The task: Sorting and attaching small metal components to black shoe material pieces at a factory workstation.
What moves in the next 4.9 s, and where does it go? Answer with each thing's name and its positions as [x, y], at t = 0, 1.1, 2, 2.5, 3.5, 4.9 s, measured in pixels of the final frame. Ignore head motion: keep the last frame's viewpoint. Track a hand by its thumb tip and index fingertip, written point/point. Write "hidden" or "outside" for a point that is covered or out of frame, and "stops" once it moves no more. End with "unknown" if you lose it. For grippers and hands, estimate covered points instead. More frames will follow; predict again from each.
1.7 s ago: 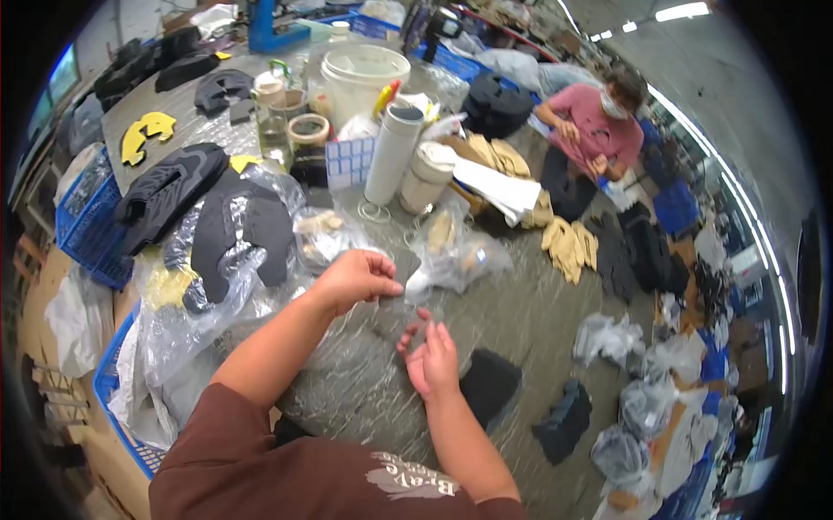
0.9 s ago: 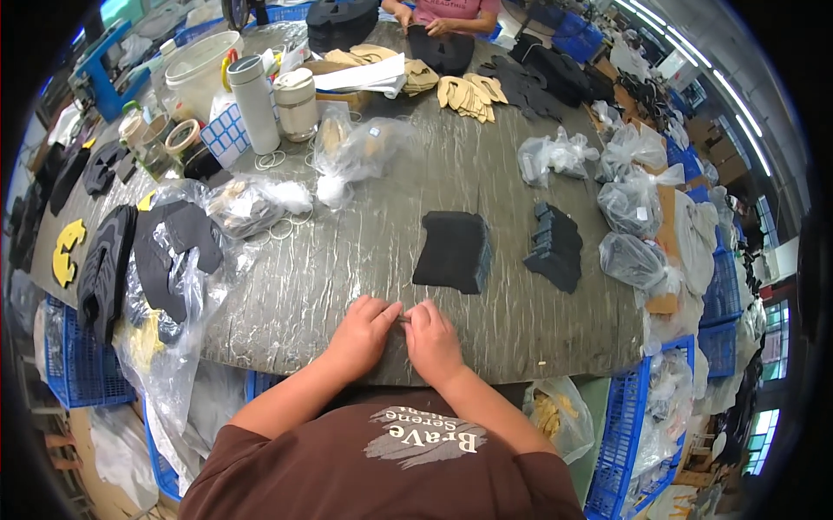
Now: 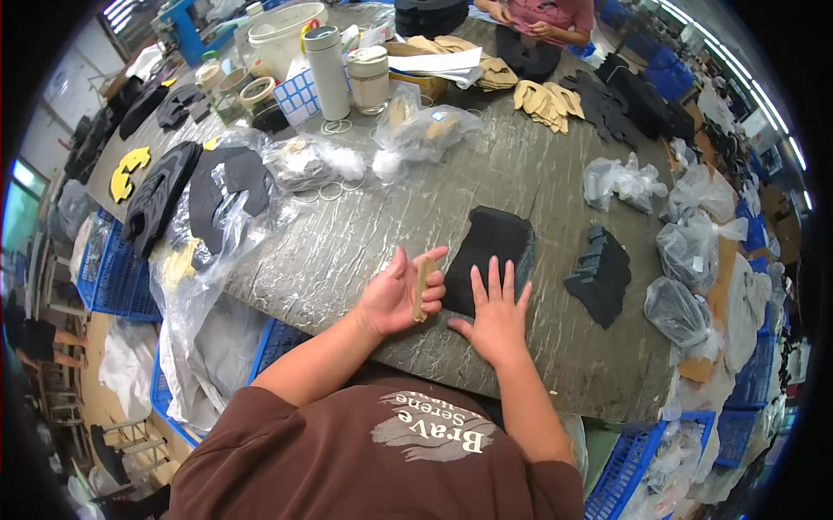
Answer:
bunch of gray adhesive strips: [420, 289] [403, 310] [436, 332] [435, 336] [394, 292] [420, 290]
left hand: [400, 247]/[445, 252] [408, 307]/[415, 295] [443, 334]/[447, 325] [438, 335]/[448, 323] [415, 304]/[411, 303] [424, 302]/[422, 296]
right hand: [453, 322]/[476, 270] [482, 338]/[500, 308] [453, 334]/[448, 334] [452, 336]/[451, 338] [505, 338]/[509, 334] [465, 351]/[463, 332]

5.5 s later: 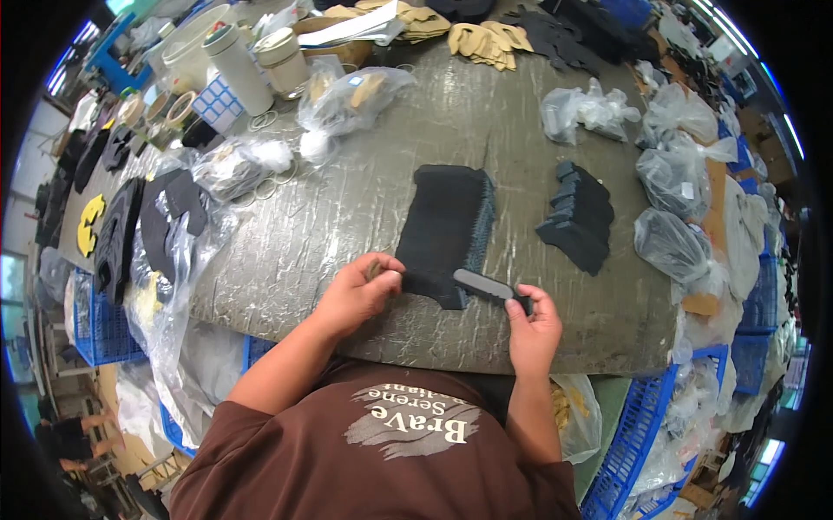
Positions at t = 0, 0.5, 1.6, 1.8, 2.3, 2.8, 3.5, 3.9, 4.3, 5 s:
bunch of gray adhesive strips: [375, 272] [412, 307] [436, 320] [432, 329] [323, 234] [391, 319] [385, 304] [392, 308] [394, 307] [408, 314]
gray adhesive strip: [483, 283] [514, 288] hidden hidden [362, 228] [438, 341] [436, 323] [437, 326] [436, 326] [444, 325]
black fabric piece: [491, 290] [521, 294] [462, 309] [450, 310] [458, 307] [462, 308] [444, 327] stops
left hand: [395, 283]/[399, 274] [416, 324]/[431, 296] [444, 316]/[456, 303] [423, 329]/[444, 310] [340, 228]/[338, 227] [411, 332]/[409, 319] [407, 315]/[405, 313] [413, 321]/[407, 319] stops
right hand: [504, 302]/[513, 288] [528, 308]/[543, 292] [461, 320]/[462, 306] [449, 323]/[449, 312] [471, 319]/[481, 305] [464, 347]/[456, 345] [463, 357]/[465, 340] [466, 361]/[463, 343] [465, 361]/[461, 347] [456, 351]/[463, 326]

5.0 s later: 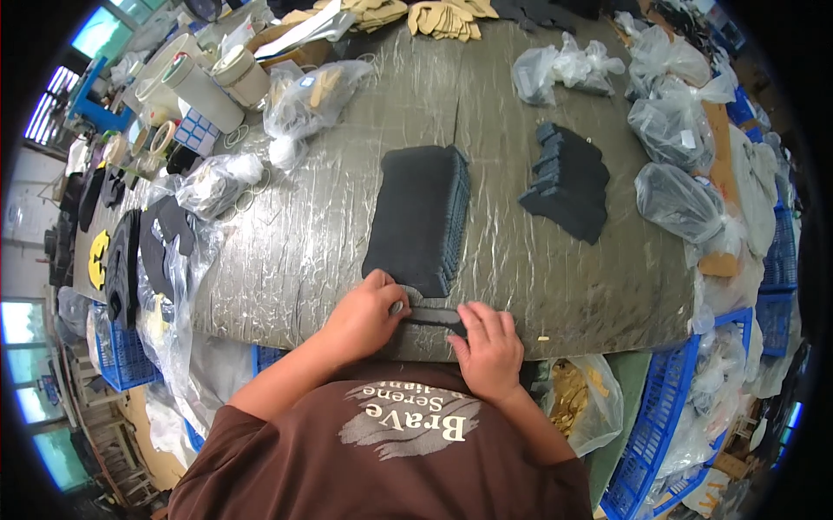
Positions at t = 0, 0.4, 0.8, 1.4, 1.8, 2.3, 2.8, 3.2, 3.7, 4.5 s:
bunch of gray adhesive strips: [396, 307] [385, 277] [407, 307] [410, 318] [391, 337] [293, 271] [353, 287] [353, 286] [361, 287] [371, 290]
gray adhesive strip: [433, 315] [524, 252] stops
black fabric piece: [439, 320] [529, 256] [532, 259] [532, 259] [532, 259] [532, 259] [532, 259] [532, 259] [532, 259] hidden
gray adhesive strip: hidden hidden hidden hidden [418, 349] [339, 254] [396, 304] [395, 302] [394, 303] [525, 256]
black fabric piece: hidden hidden hidden hidden hidden [400, 296] [404, 308] [402, 308] [400, 308] [532, 262]
left hand: [402, 311]/[397, 307] [390, 287]/[399, 261] [408, 328]/[417, 275] [410, 339]/[428, 292] [400, 332]/[402, 327] [319, 269]/[316, 266] [370, 299]/[370, 298] [373, 297]/[371, 296] [371, 298]/[367, 294] [385, 307]/[394, 277]
right hand: [449, 341]/[453, 314] [544, 271]/[554, 262] [426, 310]/[425, 305] [422, 319]/[419, 318] [424, 321]/[415, 320] [435, 322]/[425, 302] [436, 339]/[427, 324] [434, 339]/[426, 325] [430, 338]/[426, 328] [543, 277]/[552, 265]

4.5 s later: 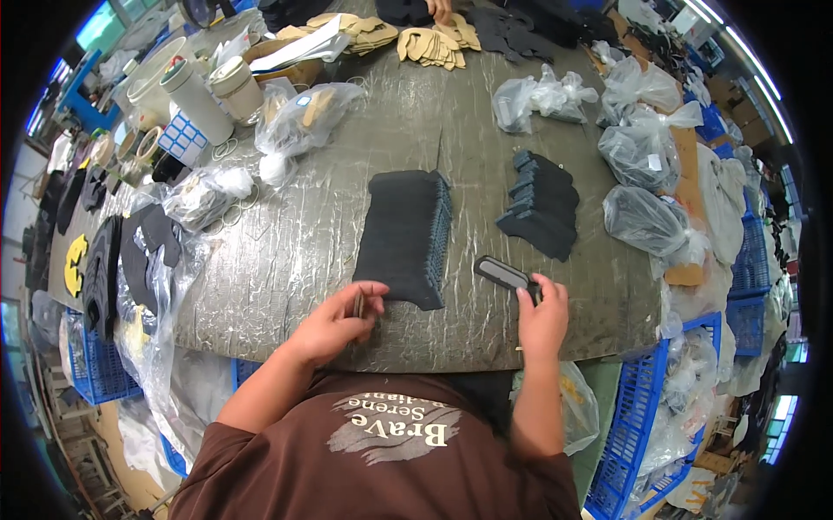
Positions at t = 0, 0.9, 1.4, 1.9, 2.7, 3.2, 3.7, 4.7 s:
bunch of gray adhesive strips: [358, 305] [389, 333] [362, 317] [321, 293] [347, 297] [357, 301] [360, 305] [396, 332]
gray adhesive strip: hidden hidden [400, 351] [371, 298] [388, 310] [387, 309] [482, 284] [495, 277]
black fabric piece: hidden hidden hidden [395, 317] [395, 317] [393, 316] [489, 289] [501, 283]
yellow backing paper scraps: hidden hidden [423, 364] [470, 331] hidden hidden hidden [435, 330]
left hand: [372, 322]/[380, 294] [386, 348]/[407, 315] [380, 327]/[383, 308] [345, 297]/[342, 299] [365, 308]/[359, 310] [363, 306]/[357, 303] [376, 315]/[380, 297] [403, 345]/[420, 312]
right hand: [519, 293]/[527, 282] [402, 338]/[400, 337] [415, 328]/[409, 331] [476, 299]/[474, 300] [421, 343]/[416, 332] [420, 345]/[417, 336] [506, 304]/[509, 291] [409, 334]/[407, 332]

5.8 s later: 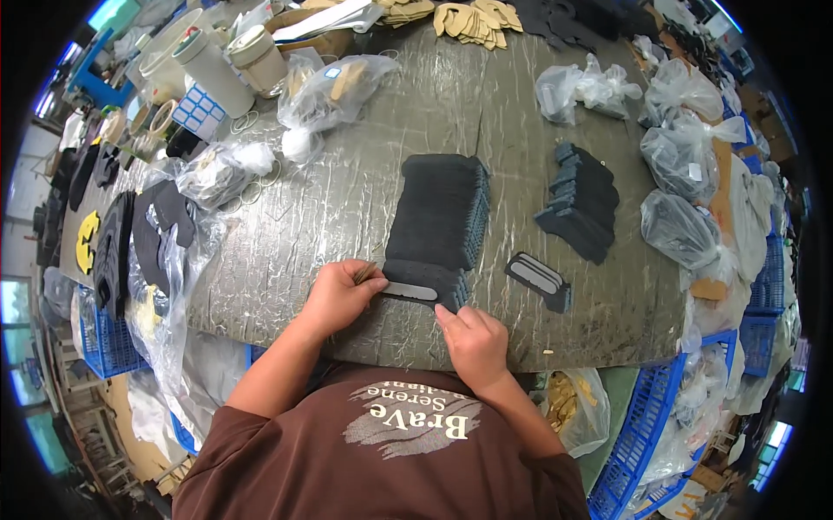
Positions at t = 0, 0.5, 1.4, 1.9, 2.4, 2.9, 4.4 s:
bunch of gray adhesive strips: [364, 273] [369, 275] [391, 284] [438, 322] [439, 325] [435, 318] [377, 266]
gray adhesive strip: [410, 291] [411, 291] [529, 273] [536, 263] stops
black fabric piece: [418, 296] [418, 298] [535, 279] [543, 269] stops
yellow backing paper scraps: hidden hidden hidden [470, 326] [469, 327] [457, 351] hidden
left hand: [381, 282]/[377, 288] [382, 285]/[380, 288] [401, 293]/[414, 283] [421, 330]/[449, 299] [421, 333]/[448, 301] [419, 325]/[443, 305] [385, 279]/[380, 277]
right hand: [443, 325]/[441, 313] [442, 325]/[441, 317] [539, 300]/[545, 285] [442, 320]/[436, 319] [439, 326]/[433, 322] [445, 322]/[446, 319] [444, 320]/[442, 312]

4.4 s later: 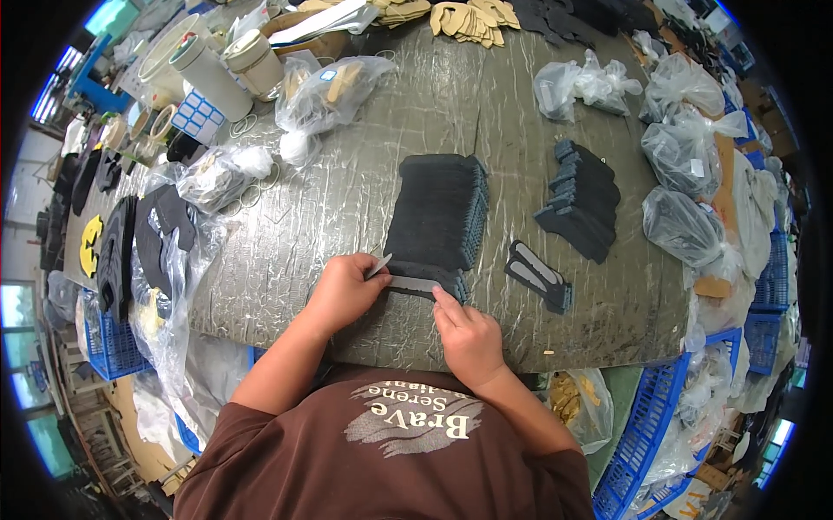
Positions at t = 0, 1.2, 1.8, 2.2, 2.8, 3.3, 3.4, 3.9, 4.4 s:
bunch of gray adhesive strips: [377, 266] [445, 315] [442, 320] hidden hidden hidden hidden hidden hidden
gray adhesive strip: [413, 283] [522, 279] stops
black fabric piece: [419, 290] [529, 286] stops
gray adhesive strip: hidden hidden hidden [441, 338] [424, 280] [395, 279] [403, 294] [411, 296] [396, 289]
black fabric piece: hidden [423, 285] [423, 285] [423, 285] [423, 285] [415, 299] [414, 301] [417, 299] [412, 307]
yellow backing paper scraps: hidden [473, 328] [471, 327] [463, 354] [496, 318] hidden hidden hidden hidden
left hand: [385, 279]/[380, 278] [425, 329]/[448, 293] [422, 334]/[445, 297] [420, 331]/[435, 300] [392, 285]/[389, 285] [365, 273]/[362, 274] [370, 285]/[367, 287] [382, 290]/[378, 292] [366, 284]/[363, 287]
right hand: [444, 321]/[442, 313] [447, 322]/[443, 321] [444, 319]/[440, 324] [456, 319]/[452, 322] [500, 290]/[500, 292] [445, 328]/[440, 314] [446, 331]/[439, 317] [444, 332]/[439, 318] [444, 342]/[439, 327]

